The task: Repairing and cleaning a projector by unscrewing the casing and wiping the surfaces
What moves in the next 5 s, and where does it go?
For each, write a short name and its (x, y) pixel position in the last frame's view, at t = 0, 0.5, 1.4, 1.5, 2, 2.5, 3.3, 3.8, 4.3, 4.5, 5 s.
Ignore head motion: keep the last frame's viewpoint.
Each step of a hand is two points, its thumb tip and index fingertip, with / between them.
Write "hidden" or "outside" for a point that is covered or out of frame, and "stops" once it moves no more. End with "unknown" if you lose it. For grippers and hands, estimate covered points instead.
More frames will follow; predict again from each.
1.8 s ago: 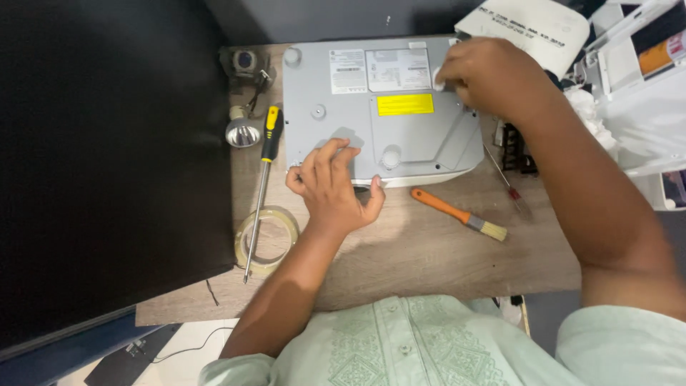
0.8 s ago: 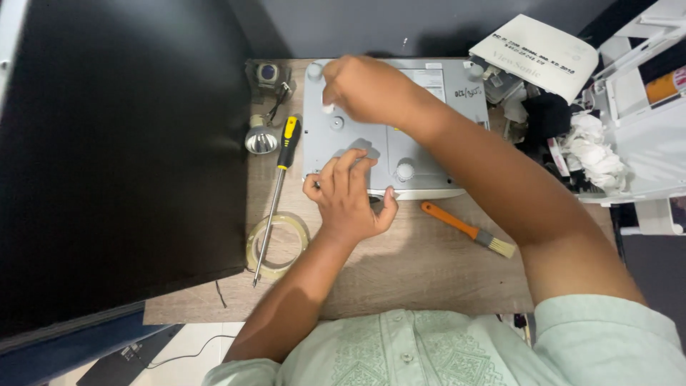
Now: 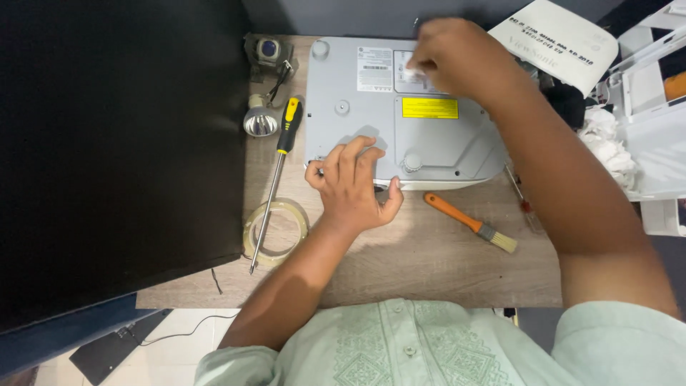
small white wiping cloth: (413, 74) (311, 92) (317, 162) (314, 141) (318, 162) (319, 167) (316, 113) (314, 159) (310, 161) (321, 165) (316, 138)
left hand: (392, 178)/(379, 155) (418, 213)/(418, 201) (421, 213)/(416, 201) (421, 212)/(416, 200) (422, 211)/(418, 198) (422, 212)/(420, 199) (419, 202)/(419, 196) (421, 208)/(421, 198) (421, 210)/(418, 198) (421, 211)/(421, 197) (420, 204)/(423, 194)
right hand: (426, 63)/(407, 69) (324, 81)/(312, 92) (325, 136)/(329, 152) (326, 124)/(328, 140) (324, 142)/(325, 155) (325, 145)/(330, 159) (335, 99)/(322, 111) (319, 146)/(321, 149) (319, 148)/(327, 154) (327, 150)/(334, 157) (321, 130)/(321, 133)

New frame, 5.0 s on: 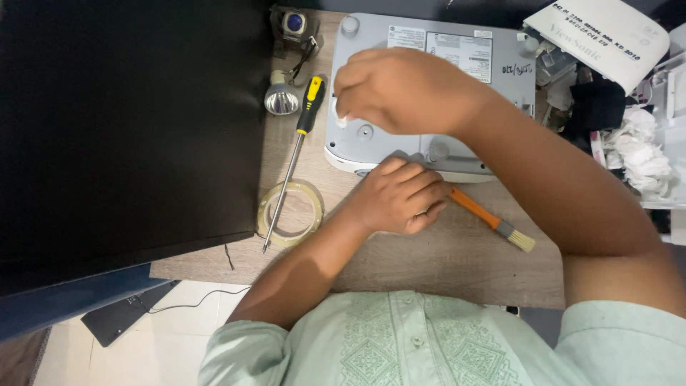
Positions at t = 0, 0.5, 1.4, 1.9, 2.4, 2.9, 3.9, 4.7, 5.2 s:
small white wiping cloth: (342, 120) (360, 118) hidden hidden hidden hidden (339, 138) (333, 133) (329, 130)
left hand: (445, 196)/(448, 187) (445, 196)/(446, 190) (441, 204)/(443, 191) (440, 201)/(444, 190) (440, 200)/(441, 188) (440, 184)/(446, 178) (443, 182)/(436, 183) (359, 165)/(333, 123) (358, 167)/(328, 116)
right hand: (348, 112)/(348, 115) (371, 115)/(365, 122) (345, 143)/(349, 147) (343, 139)/(352, 142) (345, 152)/(352, 153) (340, 143)/(344, 146) (354, 128)/(366, 133) (347, 131)/(340, 136) (336, 139)/(341, 138)

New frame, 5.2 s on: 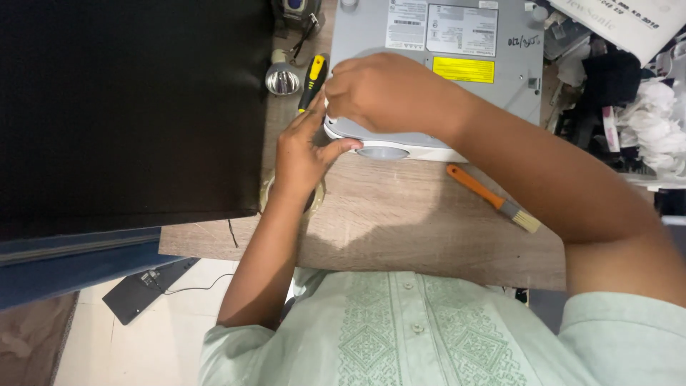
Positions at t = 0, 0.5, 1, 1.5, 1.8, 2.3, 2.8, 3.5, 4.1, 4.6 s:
left hand: (359, 144)/(328, 93) (360, 145)/(331, 104) (356, 142)/(330, 108) (358, 145)/(325, 93) (358, 147)/(326, 93) (354, 146)/(326, 91) (358, 147)/(323, 89) (358, 148)/(325, 92) (359, 149)/(324, 92) (357, 147)/(330, 104)
right hand: (335, 114)/(341, 114) (343, 119)/(338, 117) (343, 130)/(348, 129) (347, 111)/(347, 113) (340, 116)/(347, 119) (348, 131)/(357, 132) (362, 98)/(358, 99) (349, 115)/(356, 122) (354, 92)/(346, 92) (343, 123)/(347, 126)

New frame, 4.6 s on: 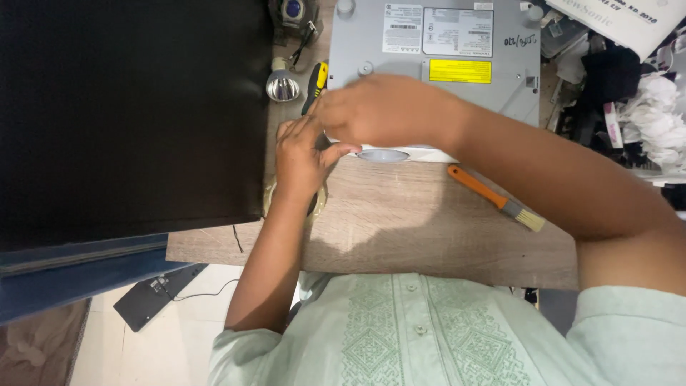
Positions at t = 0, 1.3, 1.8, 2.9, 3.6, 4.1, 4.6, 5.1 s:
small white wiping cloth: hidden hidden hidden (375, 50) (386, 33) (397, 39) (394, 60) (406, 72)
left hand: (358, 149)/(330, 108) (357, 149)/(327, 112) (349, 147)/(323, 118) (360, 141)/(348, 124) (365, 147)/(325, 136) (359, 144)/(344, 119) stops
right hand: (343, 126)/(347, 129) (333, 145)/(336, 134) (334, 135)/(337, 132) (379, 53)/(378, 58) (397, 40)/(390, 44) (391, 37)/(391, 35) (405, 49)/(404, 40) (406, 74)/(384, 60)

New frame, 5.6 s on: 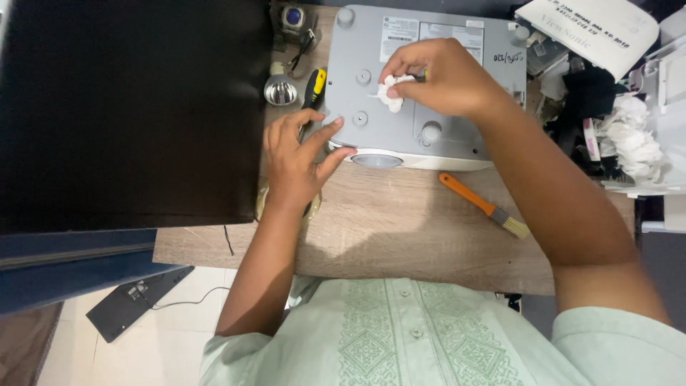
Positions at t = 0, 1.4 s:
right hand: (388, 93)/(381, 78) (414, 95)/(404, 105)

